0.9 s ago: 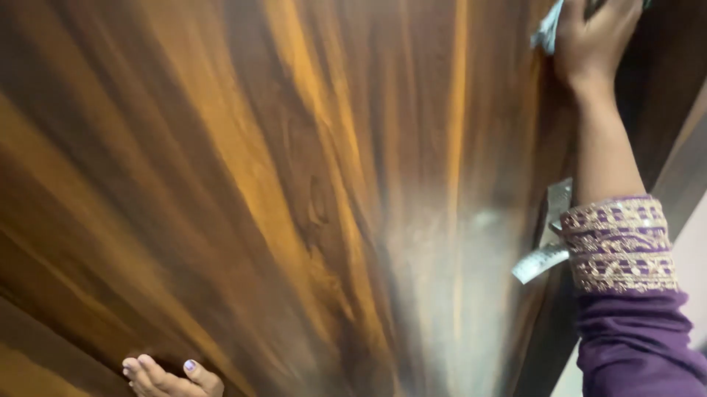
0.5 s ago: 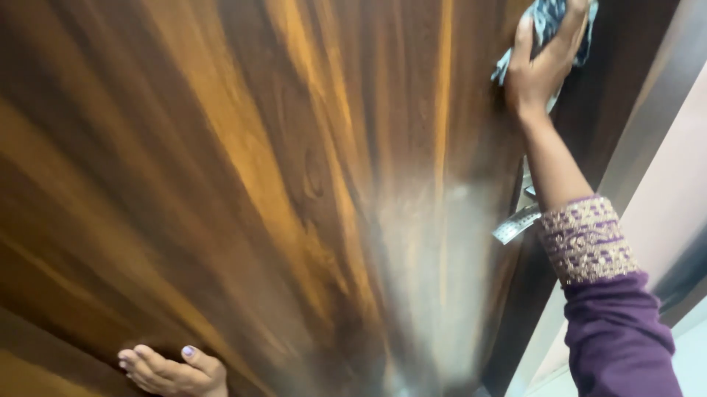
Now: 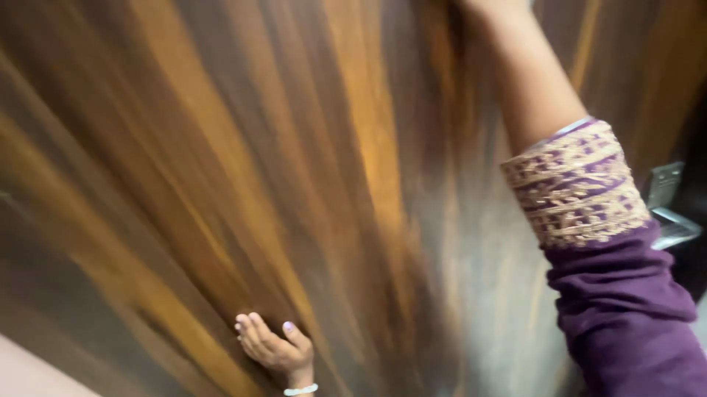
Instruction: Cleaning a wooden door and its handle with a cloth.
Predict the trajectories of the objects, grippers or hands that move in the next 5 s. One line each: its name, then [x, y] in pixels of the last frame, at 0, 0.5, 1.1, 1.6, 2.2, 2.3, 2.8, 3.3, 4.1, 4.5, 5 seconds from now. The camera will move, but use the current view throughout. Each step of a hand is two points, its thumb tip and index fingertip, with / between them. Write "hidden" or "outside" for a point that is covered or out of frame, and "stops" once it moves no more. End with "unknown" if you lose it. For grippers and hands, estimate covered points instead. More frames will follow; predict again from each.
blue and white patterned cloth: [506, 42] [279, 38] [460, 44] [578, 48] [446, 202] [397, 263] [545, 249] [592, 270] [418, 320] [566, 231] [524, 176]
left hand: [285, 323]/[251, 315] [283, 325]/[249, 317] [284, 335]/[251, 325] [280, 328]/[245, 319] [276, 331]/[244, 321] [277, 330]/[245, 320] [279, 329]/[248, 318] [280, 325]/[250, 315] [277, 333]/[247, 322] [276, 334]/[246, 323] [272, 336]/[242, 327]

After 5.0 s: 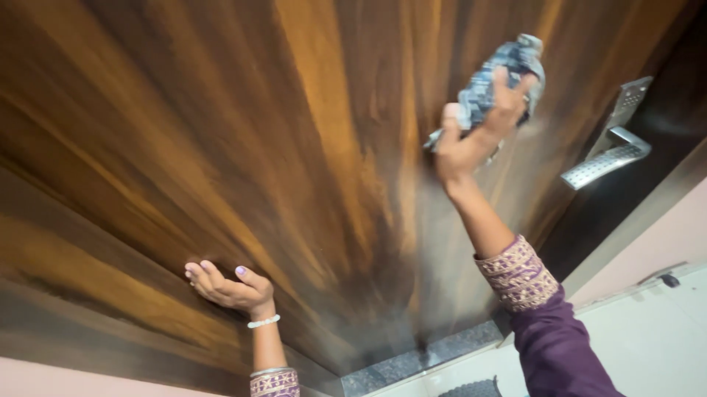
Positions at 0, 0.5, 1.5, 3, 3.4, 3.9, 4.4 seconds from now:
blue and white patterned cloth: [495, 88] [319, 252] [449, 237] [580, 127] [583, 136] [581, 140] [577, 125]
left hand: [237, 267]/[203, 261] [236, 270]/[203, 265] [262, 246]/[224, 246] [540, 197]/[527, 179] [566, 185]/[564, 164] [552, 193]/[545, 174] [545, 184]/[539, 168]
right hand: [454, 110]/[503, 77] [316, 270]/[293, 269] [442, 248]/[448, 230] [584, 140]/[595, 121] [582, 150]/[598, 132] [568, 158]/[591, 134] [585, 132]/[592, 127]

